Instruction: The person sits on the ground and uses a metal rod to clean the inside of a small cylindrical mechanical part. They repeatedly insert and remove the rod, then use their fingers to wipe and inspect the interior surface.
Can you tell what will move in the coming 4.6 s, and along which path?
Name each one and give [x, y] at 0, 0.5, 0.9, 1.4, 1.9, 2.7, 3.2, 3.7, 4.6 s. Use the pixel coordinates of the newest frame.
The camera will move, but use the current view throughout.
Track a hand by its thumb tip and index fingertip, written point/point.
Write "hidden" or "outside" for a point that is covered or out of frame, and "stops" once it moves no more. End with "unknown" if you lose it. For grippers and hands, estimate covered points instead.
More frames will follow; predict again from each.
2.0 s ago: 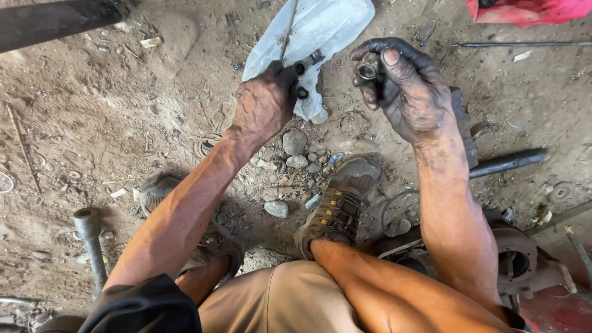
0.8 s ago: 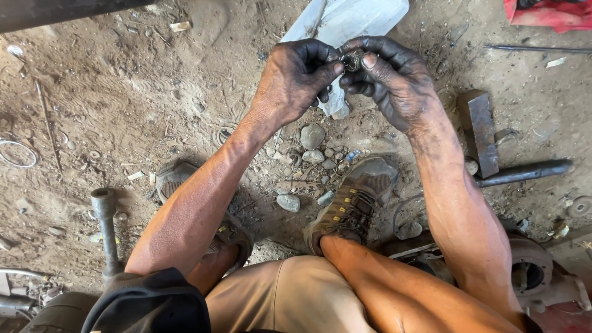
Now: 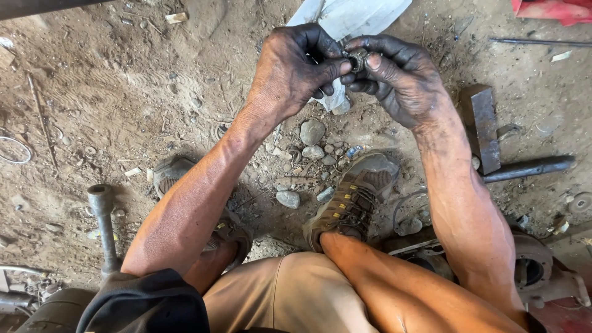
small cylindrical metal bearing cup: [356, 60] [356, 58] [356, 59] [354, 61] [350, 65] [352, 62] [355, 65] [354, 67] [369, 53]
left hand: [352, 65]/[335, 62] [346, 64]/[338, 61] [341, 66]/[340, 61] [343, 65]/[337, 62] [346, 67]/[325, 56] [331, 67]/[339, 56] [335, 84]/[355, 62] [336, 81]/[352, 70] [326, 101]/[355, 72]
right hand: [367, 62]/[351, 47] [372, 57]/[353, 44] [371, 58]/[353, 44] [369, 62]/[351, 45] [364, 62]/[345, 48] [365, 58]/[347, 47] [366, 59]/[350, 55] [362, 64]/[347, 63] [382, 44]/[358, 43]

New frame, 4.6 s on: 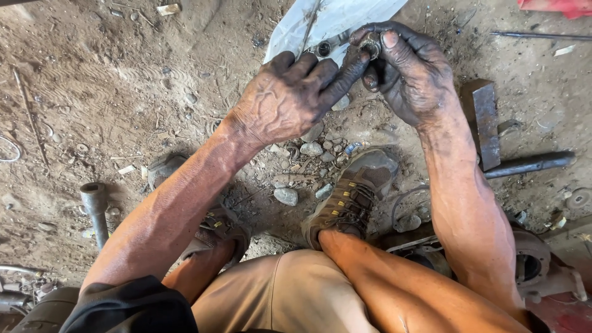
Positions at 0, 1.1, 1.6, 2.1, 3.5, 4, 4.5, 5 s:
small cylindrical metal bearing cup: [370, 47] [372, 46] [375, 47] [377, 48] [359, 59] [361, 57] [364, 55] [367, 55]
left hand: [325, 97]/[356, 67] [307, 41]/[308, 48] [286, 42]/[305, 44] [299, 43]/[302, 47] [349, 62]/[338, 73] [353, 63]/[341, 66] [348, 60]/[344, 58] [357, 59]/[346, 56]
right hand: [384, 38]/[359, 37] [389, 37]/[377, 36] [391, 40]/[379, 37] [393, 42]/[382, 40] [375, 51]/[355, 45] [377, 49]/[359, 43] [380, 49]/[360, 42] [385, 48]/[368, 41]

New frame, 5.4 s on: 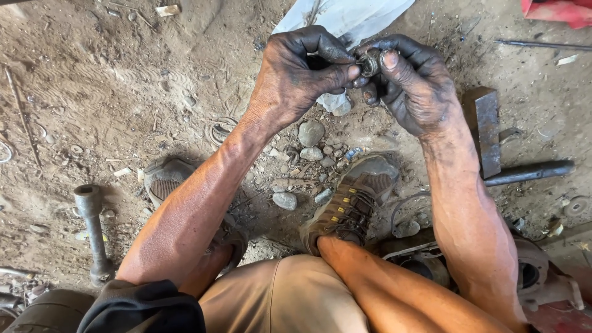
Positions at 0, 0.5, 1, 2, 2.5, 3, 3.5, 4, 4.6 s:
small cylindrical metal bearing cup: [368, 65] [369, 65] [369, 67] [377, 71] [379, 68] [378, 75] [384, 75] [397, 64] [397, 57]
left hand: [361, 73]/[347, 66] [361, 81]/[348, 68] [363, 68]/[343, 53] [355, 90]/[376, 72] [359, 90]/[380, 72] [354, 89]/[375, 83] [346, 93]/[381, 80] [299, 66]/[310, 58] [299, 62]/[299, 66]
right hand: [385, 60]/[368, 51] [388, 57]/[367, 52] [386, 58]/[366, 51] [385, 57]/[380, 65] [383, 60]/[378, 73] [386, 62]/[376, 84] [392, 58]/[382, 79] [410, 48]/[389, 56] [416, 52]/[386, 43]

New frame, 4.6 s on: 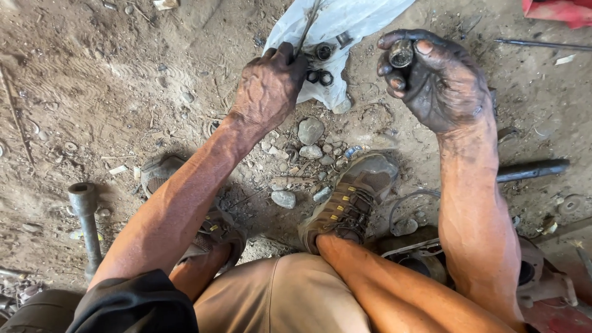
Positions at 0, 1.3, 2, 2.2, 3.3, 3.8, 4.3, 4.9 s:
small cylindrical metal bearing cup: [401, 55] [398, 55] [400, 56] [401, 55] [385, 64] [389, 68] [374, 69] [353, 55]
left hand: [301, 59]/[300, 63] [292, 56]/[298, 59] [299, 57]/[300, 64] [296, 61]/[299, 68] [332, 53]/[330, 55] [382, 74]/[387, 58] [349, 50]/[343, 52] [312, 44]/[307, 53]
right hand: [421, 50]/[390, 41] [415, 54]/[393, 40] [420, 56]/[394, 41] [419, 56]/[394, 39] [401, 77]/[387, 47] [401, 73]/[385, 48] [382, 75]/[363, 58] [331, 57]/[339, 51]

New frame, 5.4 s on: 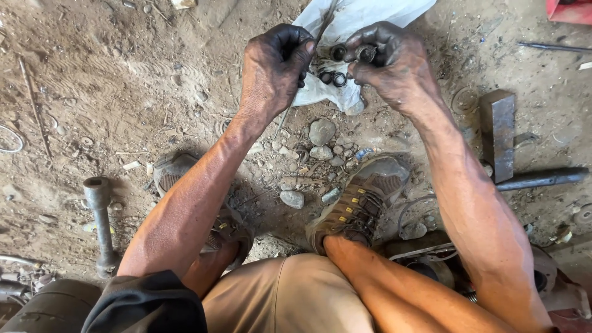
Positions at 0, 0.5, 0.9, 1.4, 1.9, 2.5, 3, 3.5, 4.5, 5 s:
small cylindrical metal bearing cup: [366, 55] [364, 62] [364, 70] [375, 73] [381, 66] [392, 60] [388, 60] [397, 50] [407, 51] [392, 51]
left hand: [312, 43]/[311, 51] [355, 62]/[355, 58] [355, 73]/[362, 59] [351, 83]/[374, 79] [354, 72]/[382, 58] [363, 75]/[398, 62] [365, 79]/[392, 63] [357, 57]/[366, 42] [352, 49]/[357, 37] [378, 74]/[381, 62]
right hand: [351, 67]/[349, 50] [363, 76]/[357, 45] [362, 83]/[355, 61] [377, 88]/[363, 62] [385, 80]/[374, 51] [402, 69]/[386, 42] [404, 63]/[381, 41] [412, 58]/[392, 31] [418, 62]/[406, 31] [402, 62]/[396, 33]

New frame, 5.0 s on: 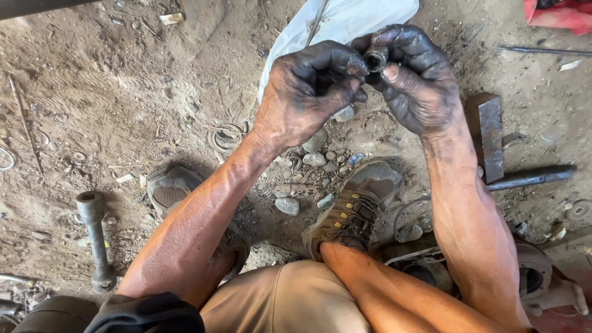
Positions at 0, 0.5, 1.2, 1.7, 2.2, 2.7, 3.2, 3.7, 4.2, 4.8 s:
small cylindrical metal bearing cup: [375, 60] [371, 58] [388, 47] [401, 48] [388, 63] [391, 68] [391, 55] [393, 71] [400, 63] [404, 51]
left hand: [362, 83]/[363, 71] [353, 75]/[363, 65] [365, 93]/[382, 57] [356, 106]/[374, 86] [337, 92]/[387, 68] [364, 81]/[391, 69] [381, 70]/[402, 52] [377, 89]/[381, 87] [373, 94]/[392, 81] [403, 100]/[411, 54]
right hand: [385, 70]/[378, 43] [374, 73]/[379, 42] [393, 65]/[399, 30] [408, 65]/[416, 29] [397, 80]/[391, 44] [402, 76]/[379, 49] [408, 63]/[381, 38] [412, 66]/[383, 48] [420, 64]/[394, 40] [422, 64]/[401, 36]

